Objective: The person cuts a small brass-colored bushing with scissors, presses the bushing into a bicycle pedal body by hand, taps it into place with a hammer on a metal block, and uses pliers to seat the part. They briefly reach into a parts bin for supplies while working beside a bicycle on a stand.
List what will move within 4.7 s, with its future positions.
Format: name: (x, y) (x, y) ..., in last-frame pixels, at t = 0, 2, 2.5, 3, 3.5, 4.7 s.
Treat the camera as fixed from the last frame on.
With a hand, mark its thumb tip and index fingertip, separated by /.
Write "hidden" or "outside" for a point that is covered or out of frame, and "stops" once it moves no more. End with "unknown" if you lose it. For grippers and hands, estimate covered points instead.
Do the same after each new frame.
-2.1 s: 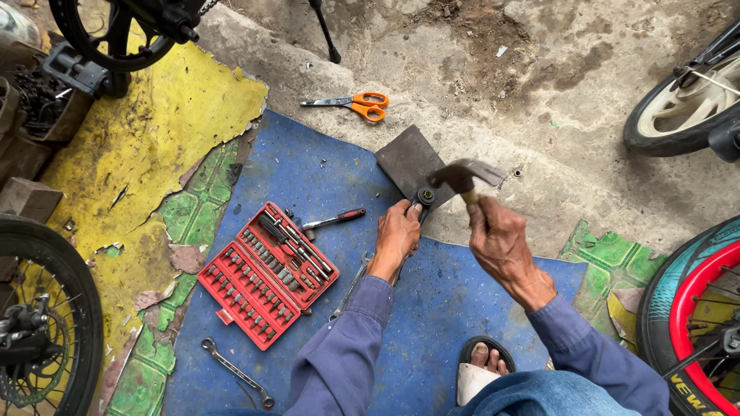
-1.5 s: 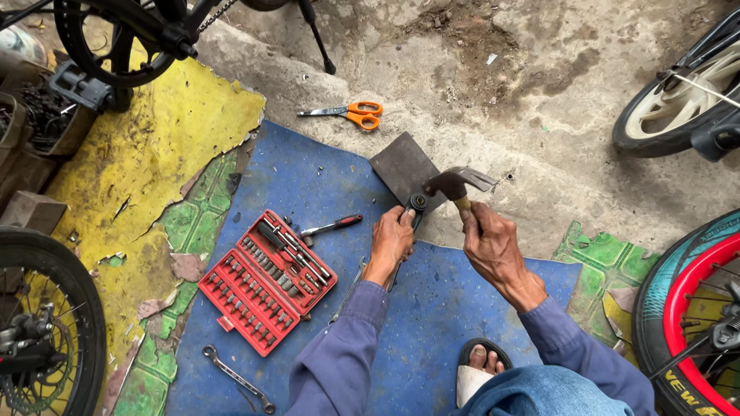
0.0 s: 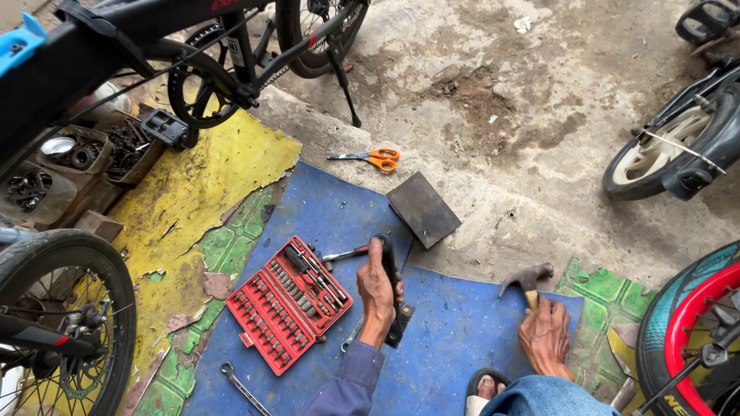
black crank arm with pedal: (393, 289) hidden hidden (379, 301) stops
black folding bicycle: (150, 35) (150, 35) (150, 35) (98, 34) (92, 44) (160, 80)
left hand: (371, 242)/(393, 268) (139, 135)/(113, 111) unknown
right hand: (521, 294)/(537, 276) (367, 272)/(371, 256) (360, 147)/(362, 136) (338, 137)/(348, 128) (334, 119)/(349, 113) outside

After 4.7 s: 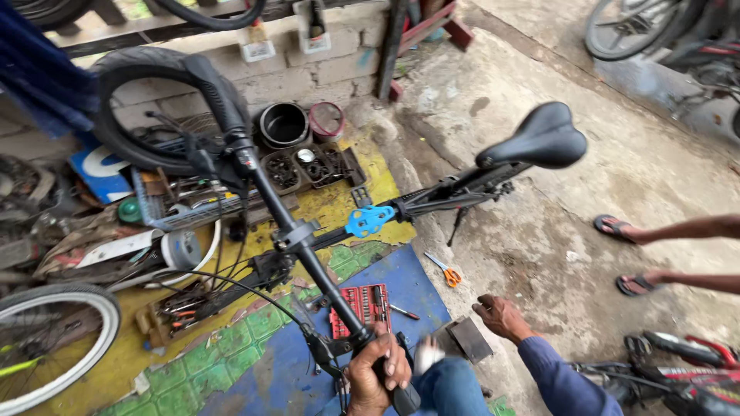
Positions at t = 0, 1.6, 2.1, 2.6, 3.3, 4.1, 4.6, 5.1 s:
black folding bicycle: (399, 210) (402, 222) (408, 259) (393, 270) (363, 241) (347, 232) (339, 232) (340, 232)
right hand: (465, 299)/(471, 294) (410, 205)/(412, 193) (423, 230)/(428, 221) (405, 249)/(406, 233) (376, 234)/(377, 217) (357, 222)/(356, 208) (340, 218)/(337, 197) (392, 230)/(395, 219)

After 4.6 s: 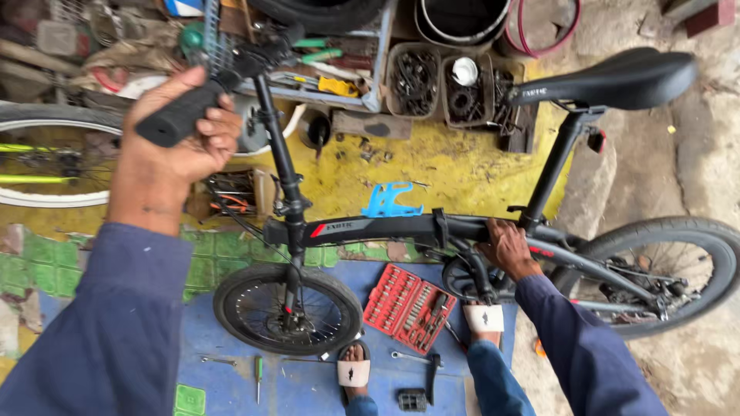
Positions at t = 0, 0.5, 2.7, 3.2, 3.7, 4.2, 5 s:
claw hammer with yellow and black handle: outside outside hidden hidden (489, 384) (492, 394) (492, 394)
black crank arm with pedal: (430, 381) (430, 381) (434, 375) (439, 355) (446, 333) (447, 326) (485, 345)
orange-handled scissors: (539, 347) (539, 347) (539, 347) (539, 347) (539, 347) (545, 340) (539, 387)
left hand: (204, 48)/(234, 88) (180, 181)/(249, 199) (442, 381)/(433, 380) (435, 358)/(430, 359) (442, 337)/(438, 340) (446, 328)/(438, 333) (484, 353)/(492, 352)
right hand: (454, 236)/(471, 196) (526, 323)/(544, 305) unknown

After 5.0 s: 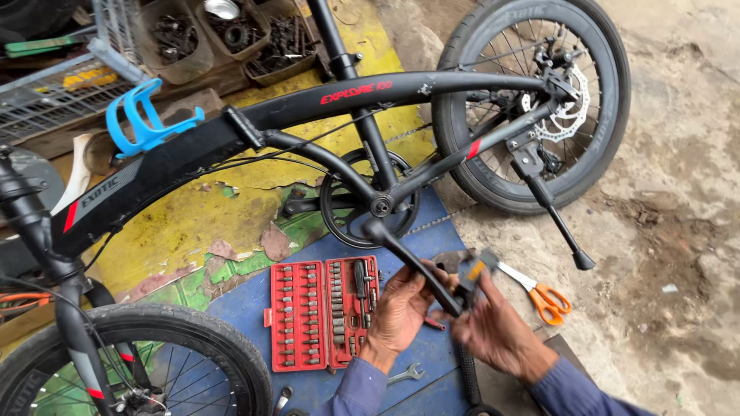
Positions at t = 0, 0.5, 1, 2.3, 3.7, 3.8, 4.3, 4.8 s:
black crank arm with pedal: (422, 272) (447, 252) (461, 241) (445, 205) (427, 267) (415, 286) (401, 320) (358, 329)
small brass-colored bushing: hidden hidden hidden hidden hidden hidden (387, 261) (339, 271)
left hand: (417, 274)/(428, 266) (417, 272)/(418, 250) (429, 244)/(437, 243) (378, 222)/(375, 212) (370, 239)/(405, 234) (368, 244)/(407, 236) (367, 271)/(408, 267) (320, 283)/(349, 282)
right hand: (489, 276)/(445, 287) (469, 261)/(478, 250) (480, 257)/(517, 227) (453, 198)/(451, 203) (442, 275)/(432, 257) (433, 312)/(421, 293) (430, 350)/(413, 340) (460, 279)/(461, 267)

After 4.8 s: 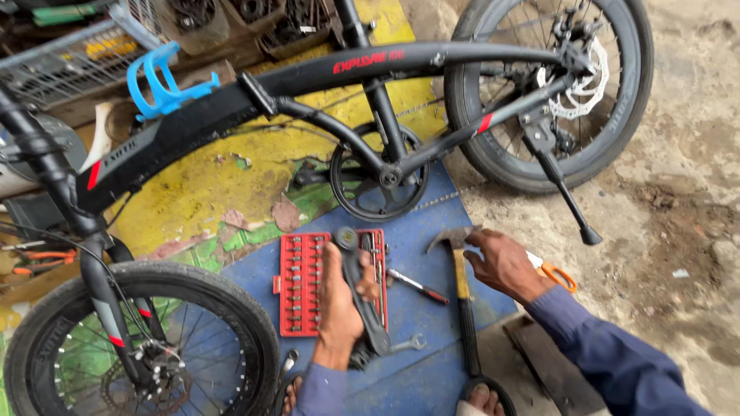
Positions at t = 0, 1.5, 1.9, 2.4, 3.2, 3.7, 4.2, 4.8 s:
black crank arm with pedal: (362, 294) (405, 311) (406, 312) (405, 314) (370, 314) (369, 317) (371, 315) (386, 315)
small brass-colored bushing: (346, 238) (415, 262) (409, 264) (418, 269) (424, 274) (422, 275) (418, 276) (413, 279)
left hand: (327, 248)/(355, 249) (396, 267)/(407, 272) (390, 267)/(403, 273) (398, 270)/(408, 274) (429, 285)/(410, 268) (411, 279)/(410, 268) (408, 283)/(413, 276) (391, 284)/(395, 282)
right hand: (465, 254)/(467, 243) (414, 279)/(421, 263) (412, 280)/(421, 261) (429, 267)/(429, 258) (432, 280)/(428, 266) (427, 279)/(427, 264) (423, 290)/(421, 280) (421, 287)/(415, 280)

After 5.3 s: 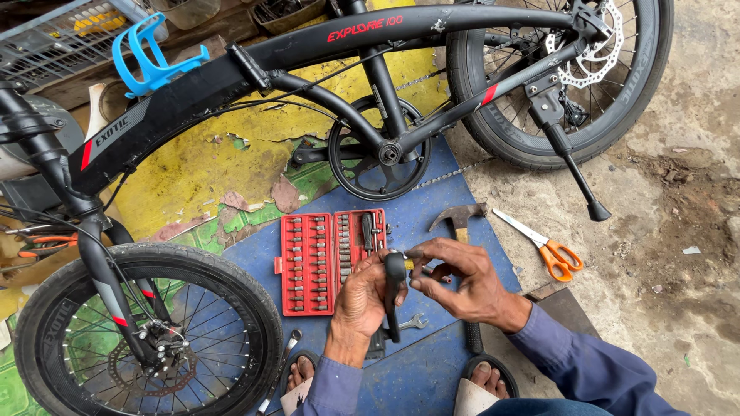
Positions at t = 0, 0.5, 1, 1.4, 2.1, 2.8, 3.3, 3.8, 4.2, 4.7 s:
black crank arm with pedal: (392, 297) (404, 309) (401, 305) (384, 301) (426, 311) (460, 328) (458, 329) stops
small brass-colored bushing: (410, 265) (418, 269) (441, 257) (432, 255) (454, 254) (487, 281) stops
left hand: (382, 264)/(393, 260) (390, 262)/(409, 272) (388, 254)/(409, 265) (360, 252)/(388, 261) (410, 251)/(428, 262) (462, 273)/(470, 279) (459, 271)/(469, 279) (461, 274)/(471, 281) (463, 270)/(478, 287) (466, 270)/(477, 284)
right hand: (417, 279)/(411, 257) (424, 276)/(427, 262) (449, 259)/(441, 248) (437, 266)/(442, 249) (455, 267)/(454, 257) (490, 289)/(491, 276) (488, 290)/(489, 279) (491, 291)/(491, 284) (492, 293)/(493, 280) (491, 299)/(488, 282)

